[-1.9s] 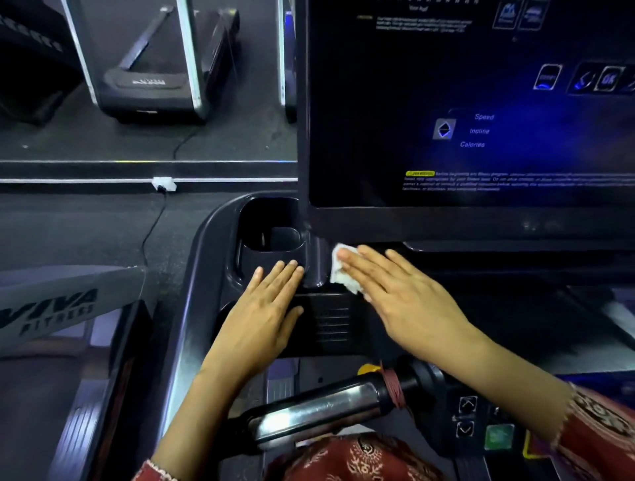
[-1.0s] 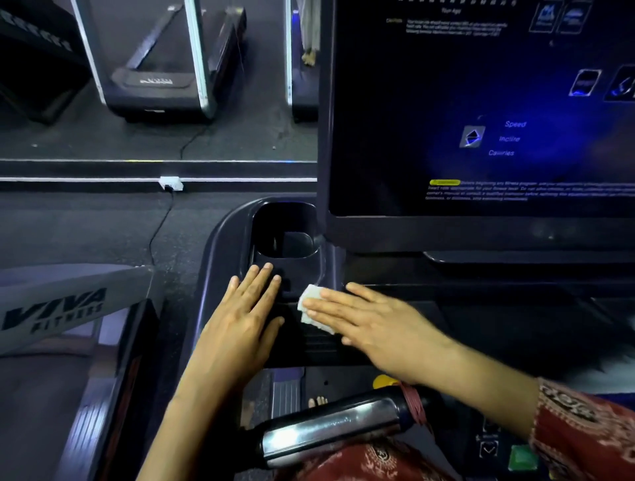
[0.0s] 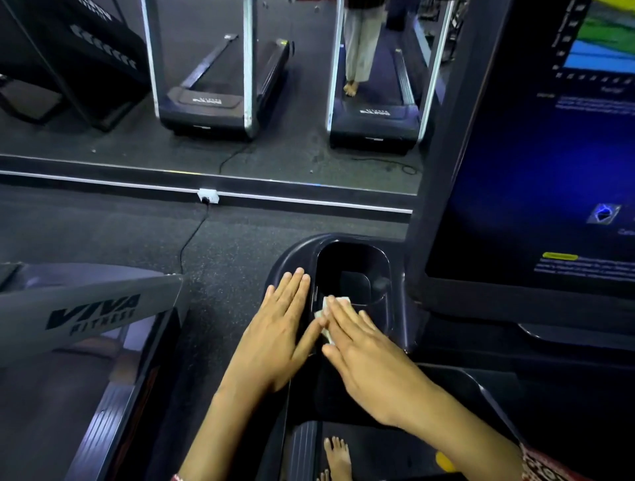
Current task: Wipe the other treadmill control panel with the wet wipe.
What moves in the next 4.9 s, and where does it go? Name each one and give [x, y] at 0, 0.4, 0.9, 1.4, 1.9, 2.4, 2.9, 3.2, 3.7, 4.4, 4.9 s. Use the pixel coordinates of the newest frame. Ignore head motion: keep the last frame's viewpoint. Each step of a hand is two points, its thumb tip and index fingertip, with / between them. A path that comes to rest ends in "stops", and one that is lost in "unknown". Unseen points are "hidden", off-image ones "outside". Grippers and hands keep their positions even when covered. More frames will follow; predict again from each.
white wet wipe: [331, 314] [335, 317] [327, 368] [480, 376] outside outside outside outside outside outside outside
left hand: [326, 323]/[304, 271] [332, 331]/[315, 290] [310, 382]/[316, 331] [419, 417]/[422, 372] outside outside outside outside outside outside outside
right hand: [325, 341]/[328, 298] [341, 356]/[318, 312] [366, 409]/[336, 399] [486, 417]/[475, 410] outside outside outside outside outside outside outside

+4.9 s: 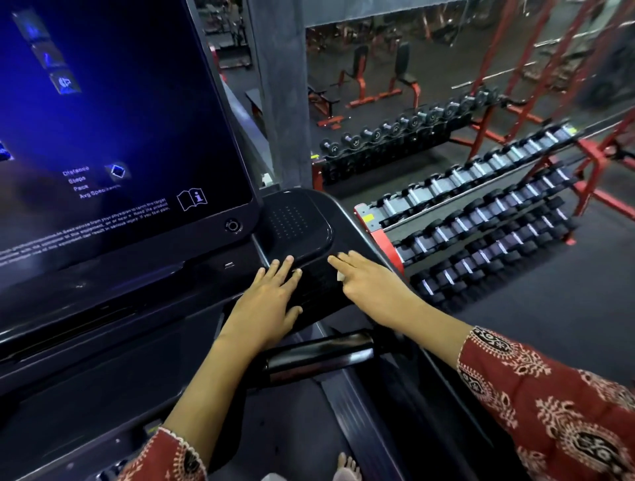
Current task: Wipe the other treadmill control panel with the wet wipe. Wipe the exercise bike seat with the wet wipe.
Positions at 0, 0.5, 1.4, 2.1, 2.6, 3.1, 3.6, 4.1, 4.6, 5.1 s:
white wet wipe: [340, 275] [432, 319] hidden hidden hidden hidden hidden hidden hidden hidden
left hand: [303, 298]/[302, 256] [391, 325]/[395, 304] unknown
right hand: [368, 301]/[362, 301] [475, 357]/[444, 319] unknown

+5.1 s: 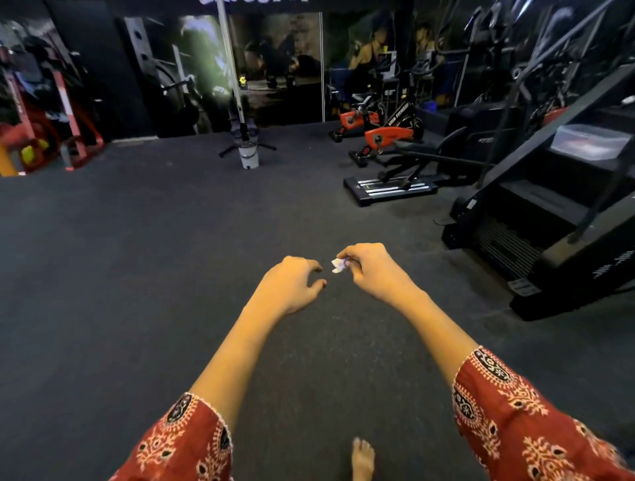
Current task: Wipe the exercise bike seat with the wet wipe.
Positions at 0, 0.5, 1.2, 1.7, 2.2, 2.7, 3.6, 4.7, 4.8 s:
white wet wipe: [340, 265] [330, 166] [307, 127] [297, 109] [299, 96] [307, 86] [318, 84] [352, 82] [356, 84]
left hand: [325, 273]/[321, 259] [321, 169]/[319, 166] [302, 126]/[301, 125] [294, 108]/[294, 108] [298, 95]/[298, 95] [303, 87]/[302, 87] [314, 84]/[314, 84] [349, 82]/[352, 83] [354, 83]/[356, 83]
right hand: [353, 255]/[341, 252] [337, 162]/[330, 162] [309, 123]/[307, 124] [300, 107]/[297, 108] [301, 93]/[299, 94] [309, 85]/[307, 86] [319, 82]/[318, 83] [352, 83]/[352, 83] [356, 84]/[357, 84]

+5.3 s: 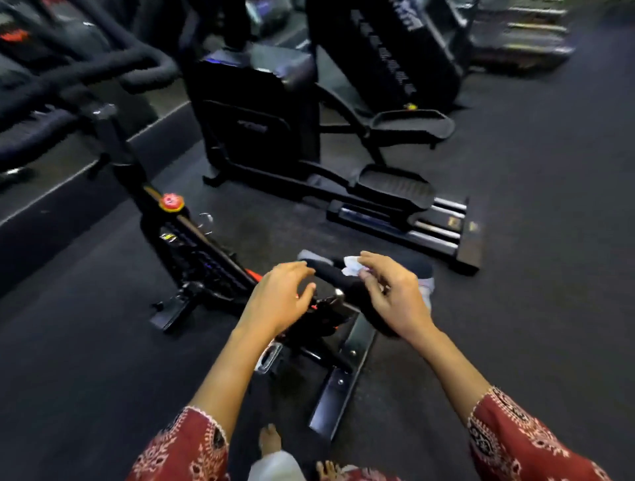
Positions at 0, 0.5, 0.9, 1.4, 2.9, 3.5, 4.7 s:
white wet wipe: [354, 266] [338, 246] [330, 261] [339, 269] [431, 284] [423, 273] [395, 268]
left hand: [309, 288]/[310, 274] [306, 252]/[310, 248] [297, 253]/[305, 244] [294, 257]/[304, 250] [399, 271]/[403, 258] [386, 268]/[385, 257] [361, 266]/[359, 258]
right hand: [363, 273]/[358, 263] [334, 252]/[340, 241] [333, 282]/[331, 256] [341, 286]/[340, 266] [419, 288]/[437, 276] [411, 272]/[431, 266] [397, 276]/[400, 262]

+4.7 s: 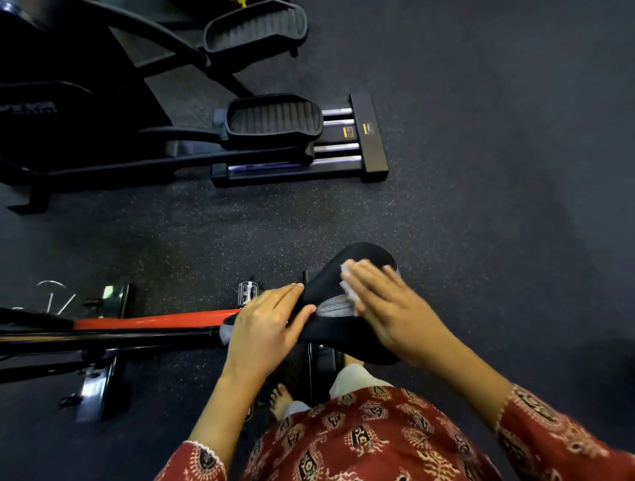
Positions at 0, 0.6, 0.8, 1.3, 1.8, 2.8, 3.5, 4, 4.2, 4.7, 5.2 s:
white wet wipe: [348, 282] [323, 278] [347, 252] [393, 290] [328, 293] [331, 326] [388, 332] [400, 325] [387, 277] [401, 320] [385, 347]
left hand: [308, 304]/[296, 287] [313, 304]/[302, 285] [339, 297]/[333, 269] [366, 319]/[368, 283] [307, 336]/[311, 298] [286, 339]/[293, 305] [338, 343]/[334, 303] [365, 333]/[355, 293] [364, 335]/[354, 295] [363, 336]/[354, 297] [321, 353]/[317, 315]
right hand: [358, 297]/[348, 268] [329, 286]/[324, 272] [349, 251]/[356, 253] [389, 303]/[398, 283] [326, 321]/[334, 291] [358, 350]/[347, 323] [386, 345]/[398, 313] [396, 321]/[399, 289] [390, 287]/[398, 256] [400, 328]/[409, 293] [399, 355]/[374, 337]

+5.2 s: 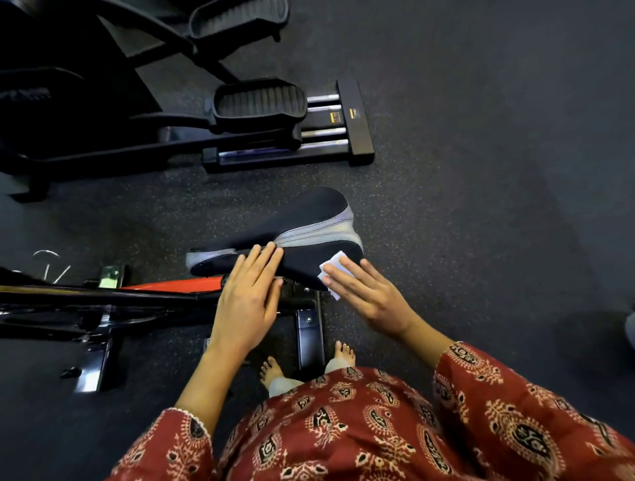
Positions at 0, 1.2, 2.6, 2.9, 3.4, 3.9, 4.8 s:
white wet wipe: [335, 273] [200, 255] [321, 231] [291, 223] [284, 221] [287, 231] [325, 239]
left hand: [276, 277]/[274, 246] [165, 256]/[180, 247] [291, 215]/[284, 209] [279, 233]/[275, 219] [269, 235]/[262, 222] [262, 237]/[257, 224] [280, 232]/[275, 218]
right hand: [348, 281]/[324, 264] [217, 256]/[216, 248] [324, 242]/[317, 213] [296, 232]/[291, 212] [293, 233]/[287, 215] [296, 248]/[284, 227] [330, 252]/[324, 229]

